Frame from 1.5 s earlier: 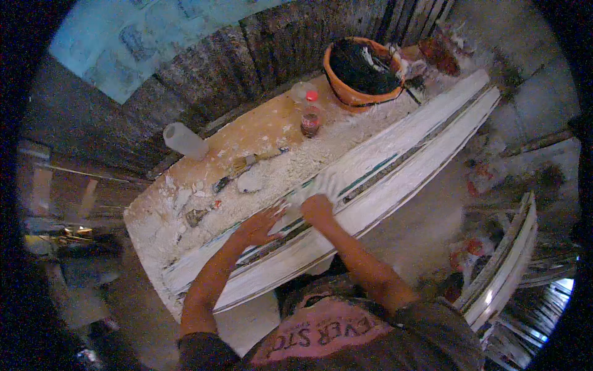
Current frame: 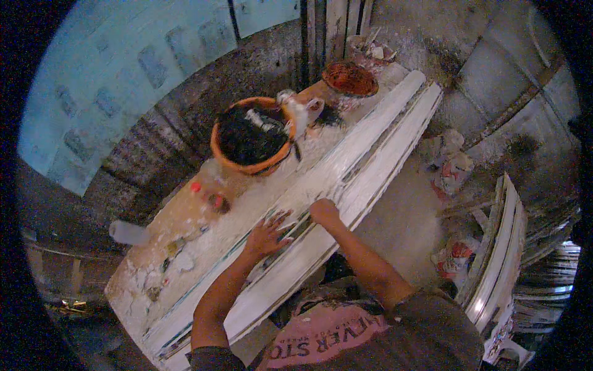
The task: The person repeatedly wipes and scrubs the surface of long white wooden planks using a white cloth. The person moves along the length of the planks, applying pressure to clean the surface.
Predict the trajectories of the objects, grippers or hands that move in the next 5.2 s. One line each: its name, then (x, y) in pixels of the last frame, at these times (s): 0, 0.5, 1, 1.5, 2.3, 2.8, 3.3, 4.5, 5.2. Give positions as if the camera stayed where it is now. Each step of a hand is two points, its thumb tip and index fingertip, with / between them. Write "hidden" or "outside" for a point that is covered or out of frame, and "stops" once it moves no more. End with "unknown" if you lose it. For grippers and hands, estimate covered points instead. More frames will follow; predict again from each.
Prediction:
white cloth: (326, 194) (356, 165) (384, 128) (321, 195) (329, 163) (333, 166) (362, 153) (348, 145) (360, 166)
left hand: (291, 239)/(294, 223) (314, 207)/(316, 192) (362, 161)/(361, 148) (299, 243)/(294, 225) (255, 272)/(249, 245) (309, 218)/(303, 190) (345, 198)/(346, 179) (312, 220)/(317, 205) (353, 165)/(352, 153)
right hand: (314, 214)/(317, 213) (344, 184)/(346, 183) (376, 139)/(377, 140) (304, 208)/(313, 182) (322, 179)/(325, 181) (328, 183)/(329, 184) (359, 166)/(361, 165) (343, 161)/(345, 162) (360, 178)/(360, 181)

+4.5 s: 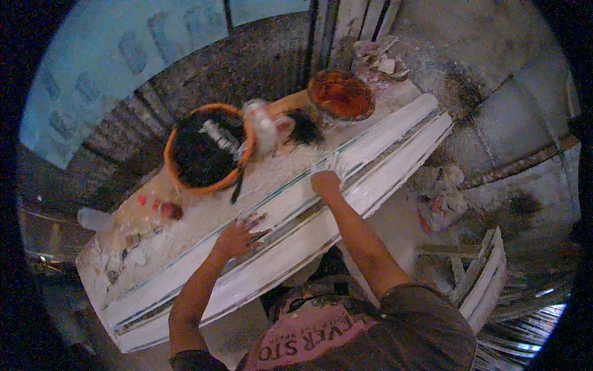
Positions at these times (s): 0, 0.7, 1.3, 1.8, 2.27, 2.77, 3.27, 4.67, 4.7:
white cloth: (327, 165) (337, 190) (383, 146) (414, 116) (407, 134) (417, 116) (428, 111) (391, 125) (385, 130)
left hand: (263, 246)/(271, 230) (325, 191)/(328, 176) (341, 188)/(343, 175) (401, 136)/(403, 129) (400, 138)/(396, 134) (414, 122)/(411, 117) (424, 118)/(422, 109) (360, 162)/(358, 144) (363, 161)/(361, 143)
right hand: (317, 182)/(320, 183) (332, 204)/(333, 206) (370, 161)/(372, 161) (408, 124)/(408, 126) (405, 145)/(404, 144) (417, 126)/(417, 127) (425, 122)/(426, 123) (384, 138)/(385, 140) (383, 142)/(385, 143)

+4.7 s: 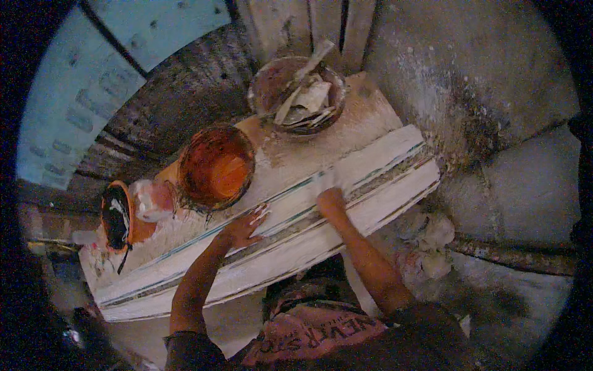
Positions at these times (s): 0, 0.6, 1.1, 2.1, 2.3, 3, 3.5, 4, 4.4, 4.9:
white cloth: (328, 183) (392, 154) (371, 163) (388, 150) (398, 143) (337, 167) (405, 140) (377, 165) (320, 213) (384, 165)
left hand: (263, 238)/(268, 214) (342, 207)/(348, 185) (264, 239)/(266, 216) (365, 191)/(371, 169) (347, 205)/(352, 184) (284, 229)/(283, 203) (373, 177)/(371, 155) (339, 206)/(346, 186) (271, 243)/(278, 227) (355, 189)/(362, 176)
right hand: (319, 201)/(323, 201) (379, 166)/(382, 168) (356, 178)/(359, 179) (375, 164)/(378, 165) (388, 156)/(389, 158) (326, 189)/(329, 186) (395, 155)/(397, 157) (362, 177)/(366, 176) (297, 223)/(313, 204) (369, 176)/(371, 177)

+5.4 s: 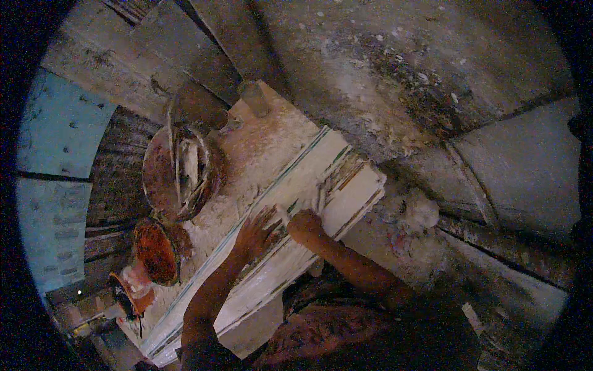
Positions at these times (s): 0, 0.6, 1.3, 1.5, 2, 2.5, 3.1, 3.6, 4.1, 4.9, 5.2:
white cloth: (308, 204) (327, 166) (291, 186) (264, 230) (247, 242) (321, 150) (248, 243) (216, 267) (293, 174) (333, 162) (353, 134)
left hand: (277, 233)/(280, 219) (268, 232)/(268, 216) (213, 300)/(207, 286) (219, 294)/(214, 279) (240, 277)/(236, 257) (257, 264)/(259, 247) (216, 304)/(209, 291) (201, 318)/(196, 307) (210, 308)/(208, 296) (290, 225)/(293, 205) (284, 220)/(284, 201)
right hand: (295, 230)/(297, 226) (316, 188)/(321, 187) (283, 211)/(288, 207) (262, 251)/(268, 248) (244, 265)/(248, 255) (310, 169)/(315, 169) (245, 264)/(253, 259) (214, 286)/(218, 282) (286, 191)/(291, 189) (319, 182)/(323, 181) (340, 152)/(344, 150)

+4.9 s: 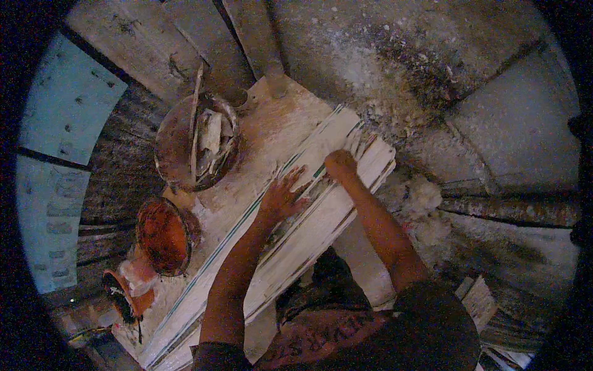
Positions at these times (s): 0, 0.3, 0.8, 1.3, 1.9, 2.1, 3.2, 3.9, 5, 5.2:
white cloth: (343, 145) (359, 120) (279, 203) (347, 113) (296, 240) (304, 219) (390, 124) (342, 203) (370, 133) (348, 182)
left hand: (308, 200)/(310, 181) (301, 198)/(300, 179) (234, 272)/(223, 259) (225, 293)/(215, 280) (224, 312)/(213, 300) (222, 312)/(211, 300) (233, 315)/(221, 304) (235, 302)/(223, 289) (239, 323)/(227, 313) (248, 323)/(233, 312)
right hand: (330, 164)/(334, 164) (348, 137)/(351, 135) (281, 232)/(283, 229) (340, 129)/(344, 128) (285, 254)/(294, 252) (296, 228)/(307, 226) (383, 130)/(386, 127) (337, 225)/(340, 222) (356, 149)/(361, 148) (341, 183)/(346, 177)

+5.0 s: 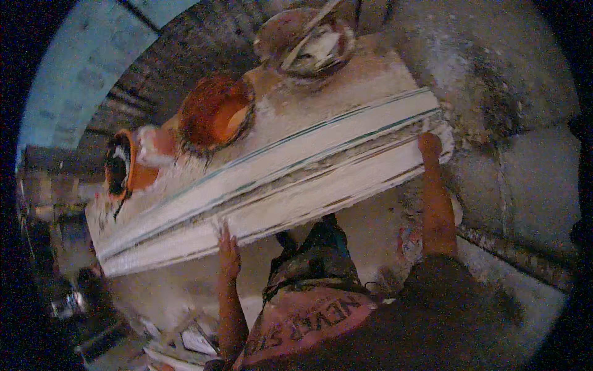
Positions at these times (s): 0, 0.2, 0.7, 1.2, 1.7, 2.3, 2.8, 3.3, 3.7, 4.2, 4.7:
white cloth: (433, 128) (399, 157) (328, 165) (321, 161) (342, 171) (451, 124) (344, 170) (346, 161) (415, 132) (402, 137) (289, 196)
left hand: (235, 239)/(227, 224) (246, 242)/(236, 224) (232, 257)/(221, 243) (240, 252)/(224, 236) (293, 207)/(284, 186) (264, 212)/(255, 199) (229, 232)/(223, 220) (206, 227)/(199, 216) (229, 228)/(223, 218) (228, 244)/(221, 232) (189, 256)/(184, 245)
right hand: (416, 134)/(420, 136) (393, 154)/(399, 152) (311, 177)/(322, 168) (313, 168)/(317, 164) (332, 178)/(336, 177) (440, 132)/(442, 134) (335, 185)/(338, 185) (336, 173)/(338, 175) (401, 142)/(405, 133) (404, 142)/(408, 144) (282, 210)/(287, 210)

